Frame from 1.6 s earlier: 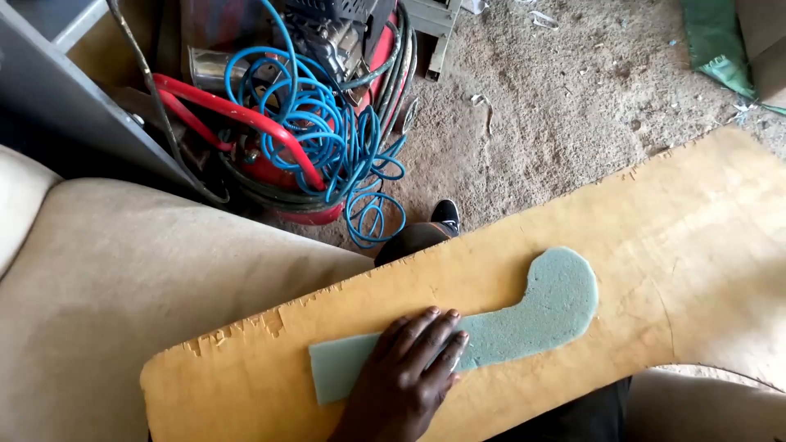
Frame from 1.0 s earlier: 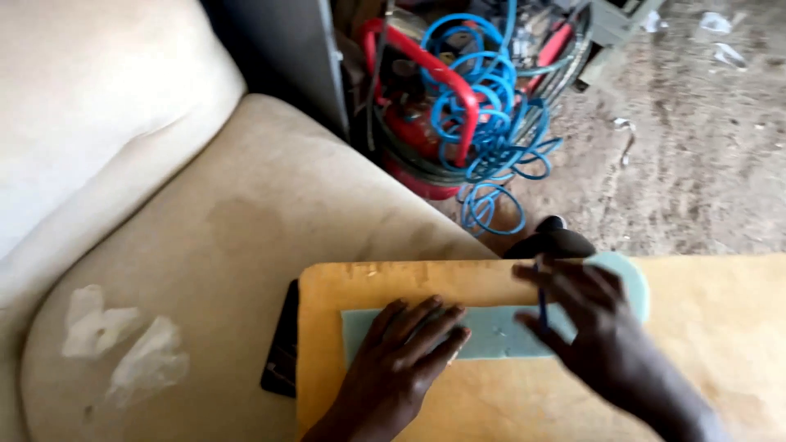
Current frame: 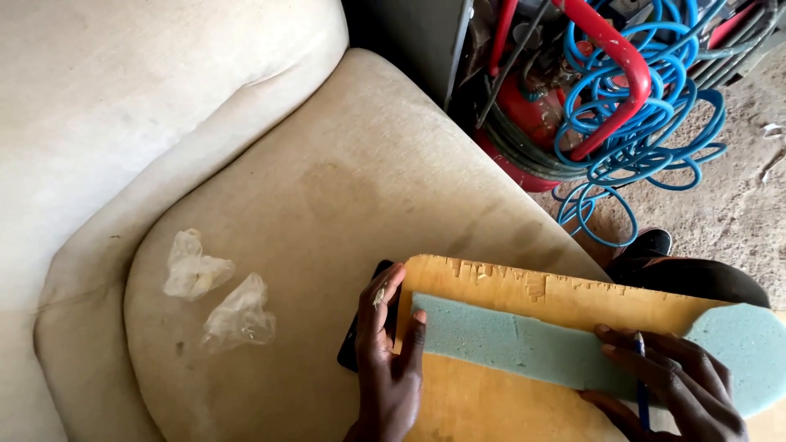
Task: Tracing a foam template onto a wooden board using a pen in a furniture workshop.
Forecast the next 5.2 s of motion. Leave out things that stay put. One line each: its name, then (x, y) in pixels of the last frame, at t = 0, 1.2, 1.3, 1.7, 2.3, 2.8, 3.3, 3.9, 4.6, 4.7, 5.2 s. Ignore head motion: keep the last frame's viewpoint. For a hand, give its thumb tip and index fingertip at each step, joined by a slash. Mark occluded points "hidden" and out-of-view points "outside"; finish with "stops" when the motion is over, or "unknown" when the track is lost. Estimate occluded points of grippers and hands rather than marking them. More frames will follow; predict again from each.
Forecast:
light blue foam template: (589, 356) (618, 400) (616, 402) (615, 383) (644, 336) (606, 336) (606, 329) (603, 324) (596, 325) (598, 323) (617, 318)
blue pen: (641, 381) (769, 396) (758, 384) (775, 411) (771, 399) (769, 390) (755, 384) (752, 375) (761, 386) (761, 386) (774, 384)
left hand: (416, 313)/(402, 270) (517, 424)/(507, 344) (517, 435)/(517, 360) (476, 358)/(468, 326) (452, 316)/(434, 286) (437, 298)/(441, 291) (425, 295)/(408, 261) (486, 341)/(490, 314) (561, 392)/(545, 326) (562, 391)/(546, 324) (508, 324)/(495, 274)
right hand: (588, 384)/(610, 345) (696, 417)/(724, 364) outside/(735, 354) outside/(755, 391) outside (675, 422)/(764, 374) (668, 396)/(739, 359) (668, 395)/(753, 360) (682, 390)/(759, 363) (682, 390)/(757, 367) (686, 388)/(777, 365)

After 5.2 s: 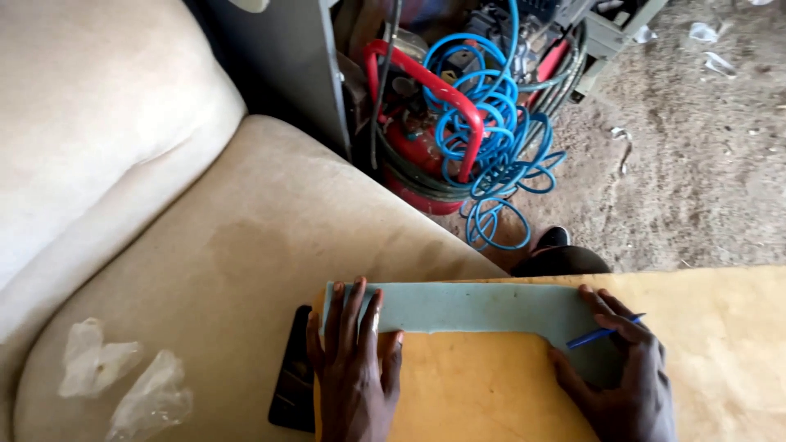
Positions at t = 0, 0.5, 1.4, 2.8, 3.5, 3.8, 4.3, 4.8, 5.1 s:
light blue foam template: (485, 307) (486, 308) (484, 304) (469, 299) (466, 299) (465, 299) (464, 314) (472, 321) (472, 318)
blue pen: (604, 331) (606, 326) (613, 322) (588, 318) (586, 315) (588, 317) (589, 326) (592, 334) (589, 334)
left hand: (401, 335)/(380, 293) (402, 353)/(402, 297) (402, 343)/(396, 291) (390, 332)/(388, 282) (397, 327)/(394, 284) (398, 330)/(394, 287) (326, 334)/(309, 286) (308, 341)/(300, 301) (311, 322)/(320, 296)
right hand: (553, 354)/(601, 315) (618, 342)/(591, 311) (608, 349)/(597, 307) (538, 338)/(574, 304) (539, 335)/(580, 303) (541, 339)/(583, 300) (537, 350)/(589, 315) (543, 362)/(595, 323) (540, 355)/(589, 315)

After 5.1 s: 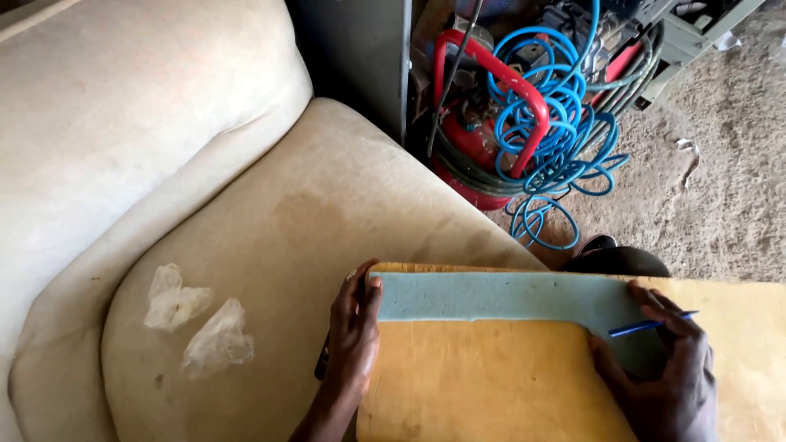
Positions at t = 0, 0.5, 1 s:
left hand: (374, 282)/(380, 263) (378, 279)/(379, 264) (390, 276)/(386, 260)

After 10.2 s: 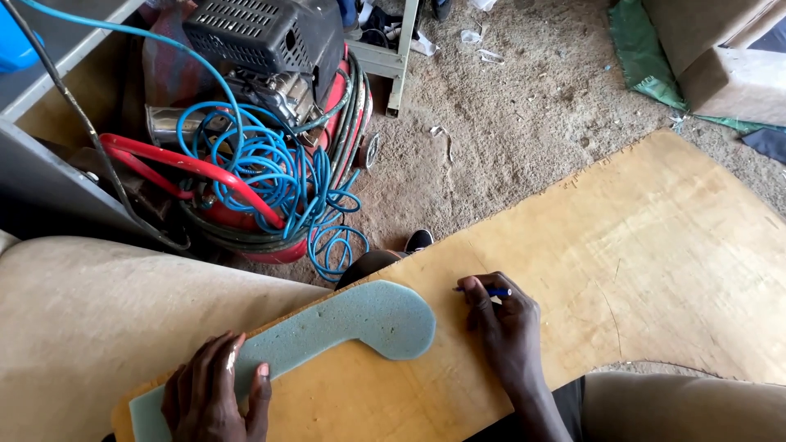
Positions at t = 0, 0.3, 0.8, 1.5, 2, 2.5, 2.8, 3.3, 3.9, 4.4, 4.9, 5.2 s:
right hand: (467, 281)/(460, 291) (467, 291)/(463, 287) (470, 301)/(463, 301) (471, 303)/(465, 304) (476, 299)/(471, 300) (473, 303)/(468, 303) (473, 304)/(468, 305) (478, 300)/(473, 301) (476, 303)/(470, 303) (477, 301)/(473, 303) stops

